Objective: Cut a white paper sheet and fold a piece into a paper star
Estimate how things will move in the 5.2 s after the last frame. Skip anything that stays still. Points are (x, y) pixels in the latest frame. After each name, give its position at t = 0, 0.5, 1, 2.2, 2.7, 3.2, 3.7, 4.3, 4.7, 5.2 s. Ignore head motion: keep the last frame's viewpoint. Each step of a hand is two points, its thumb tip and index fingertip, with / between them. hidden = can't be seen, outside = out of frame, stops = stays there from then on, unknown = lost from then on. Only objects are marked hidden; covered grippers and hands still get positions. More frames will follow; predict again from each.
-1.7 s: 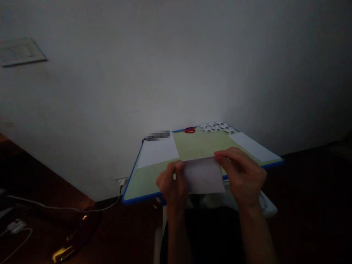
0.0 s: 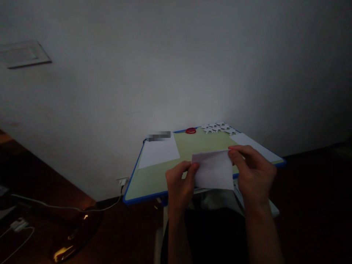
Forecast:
folded white paper: (213, 170) (211, 168) (211, 158) (207, 164) (208, 163) (203, 168) (203, 172) (203, 173) (202, 171) (205, 180)
left hand: (197, 163)/(199, 172) (197, 159)/(198, 167) (193, 159)/(194, 167) (189, 157)/(190, 162) (190, 158)/(191, 163) (183, 155)/(187, 163) (182, 155)/(184, 160) (183, 156)/(186, 162) (189, 160)/(191, 166) (203, 170)/(206, 173)
right hand: (229, 150)/(229, 151) (227, 149)/(226, 150) (231, 146)/(231, 145) (221, 149)/(221, 148) (223, 148)/(222, 147) (215, 153)/(214, 153) (213, 154)/(211, 154) (213, 155)/(212, 154) (213, 156)/(212, 155) (206, 170)/(203, 168)

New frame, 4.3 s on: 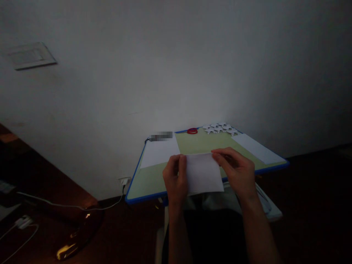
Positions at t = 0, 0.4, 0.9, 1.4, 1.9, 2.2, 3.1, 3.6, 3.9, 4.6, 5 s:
folded white paper: (203, 173) (203, 171) (205, 180) (204, 183) (208, 177) (204, 169) (195, 156) (198, 158) (204, 171) (207, 180) (206, 187)
left hand: (184, 157)/(187, 162) (190, 161)/(192, 166) (203, 170)/(207, 173) (196, 176)/(200, 179) (196, 167)/(198, 170) (188, 160)/(193, 166) (175, 153)/(177, 152) (179, 157)/(182, 161) (189, 161)/(190, 161) (199, 164)/(200, 171) (201, 167)/(203, 176)
right hand: (214, 155)/(212, 155) (214, 156)/(213, 155) (207, 170)/(204, 168) (218, 173)/(219, 176) (223, 163)/(223, 162) (212, 160)/(213, 145) (209, 158)/(207, 153) (210, 160)/(209, 156) (212, 159)/(210, 154) (207, 168)/(204, 165) (207, 169)/(208, 173)

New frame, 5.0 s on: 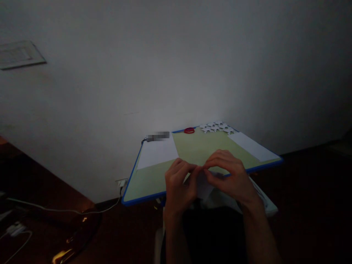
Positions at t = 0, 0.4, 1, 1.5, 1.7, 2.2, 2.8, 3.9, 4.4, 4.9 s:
folded white paper: (203, 186) (198, 185) (200, 181) (205, 172) (206, 176) (208, 184) (212, 178) (214, 168) (208, 173) (195, 171)
left hand: (198, 167)/(200, 176) (185, 166)/(186, 178) (187, 162)/(189, 168) (192, 165)/(193, 170) (196, 168)/(197, 173) (200, 170)/(203, 174) (196, 172)/(198, 176) (188, 173)/(188, 159) (194, 173)/(192, 157) (184, 164)/(186, 162)
right hand: (204, 169)/(205, 173) (215, 171)/(216, 176) (210, 160)/(206, 157) (211, 159)/(210, 157) (210, 161)/(210, 161) (204, 168)/(204, 170) (214, 161)/(214, 164) (225, 151)/(226, 145) (217, 149)/(212, 149) (211, 160)/(205, 151)

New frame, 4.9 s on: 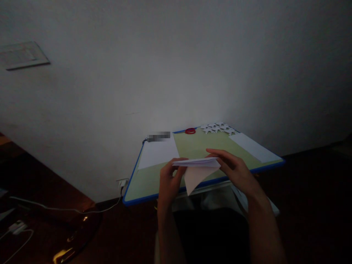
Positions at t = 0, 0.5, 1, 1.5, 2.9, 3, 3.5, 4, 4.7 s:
folded white paper: (197, 171) (200, 173) (203, 175) (205, 170) (206, 189) (206, 190) (209, 186) stops
left hand: (185, 164)/(188, 162) (183, 169)/(187, 160) (190, 167)/(190, 160) (194, 169)/(193, 164) (197, 171)/(198, 168) (197, 171)/(198, 167) (196, 168)/(196, 167) (194, 168)/(196, 165) (182, 160)/(196, 161)
right hand: (213, 160)/(207, 151) (215, 164)/(207, 157) (212, 160)/(208, 158) (212, 158)/(214, 163) (213, 165)/(211, 162) (213, 166)/(214, 163) (215, 162)/(211, 158) (215, 162)/(210, 149) (216, 162)/(208, 164)

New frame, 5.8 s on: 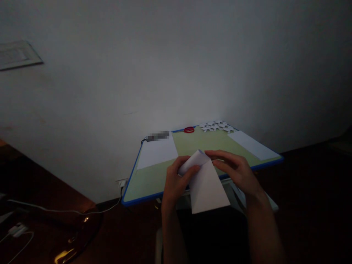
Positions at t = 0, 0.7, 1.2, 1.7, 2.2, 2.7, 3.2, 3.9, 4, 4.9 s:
folded white paper: (205, 180) (205, 180) (210, 176) (210, 183) (211, 184) (211, 183) (211, 182) (213, 179) stops
left hand: (198, 166)/(194, 161) (198, 164)/(194, 161) (203, 169)/(200, 162) (202, 166)/(202, 160) (201, 165)/(198, 163) (201, 164)/(199, 163) (201, 164)/(201, 163) (207, 166)/(208, 164) stops
right hand: (212, 162)/(206, 154) (212, 162)/(208, 156) (212, 161)/(209, 157) (214, 163)/(208, 158) (209, 165)/(205, 163) (209, 165)/(206, 163) (210, 164)/(208, 166) (214, 162)/(212, 166) stops

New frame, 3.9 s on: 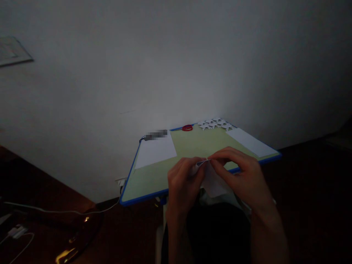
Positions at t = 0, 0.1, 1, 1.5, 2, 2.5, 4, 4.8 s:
folded white paper: (211, 177) (211, 177) (211, 176) (211, 174) (213, 171) (213, 170) (211, 167) (211, 175)
left hand: (204, 165)/(205, 162) (204, 165)/(205, 162) (204, 165)/(205, 164) (202, 169)/(202, 165) (198, 170)/(197, 165) (195, 166)/(192, 163) (205, 163)/(200, 155) (201, 168)/(202, 159)
right hand: (212, 161)/(210, 165) (212, 161)/(210, 164) (211, 162)/(210, 164) (217, 159)/(216, 163) (221, 154)/(222, 157) (222, 152)/(223, 154) (209, 167)/(206, 140) (211, 170)/(208, 156)

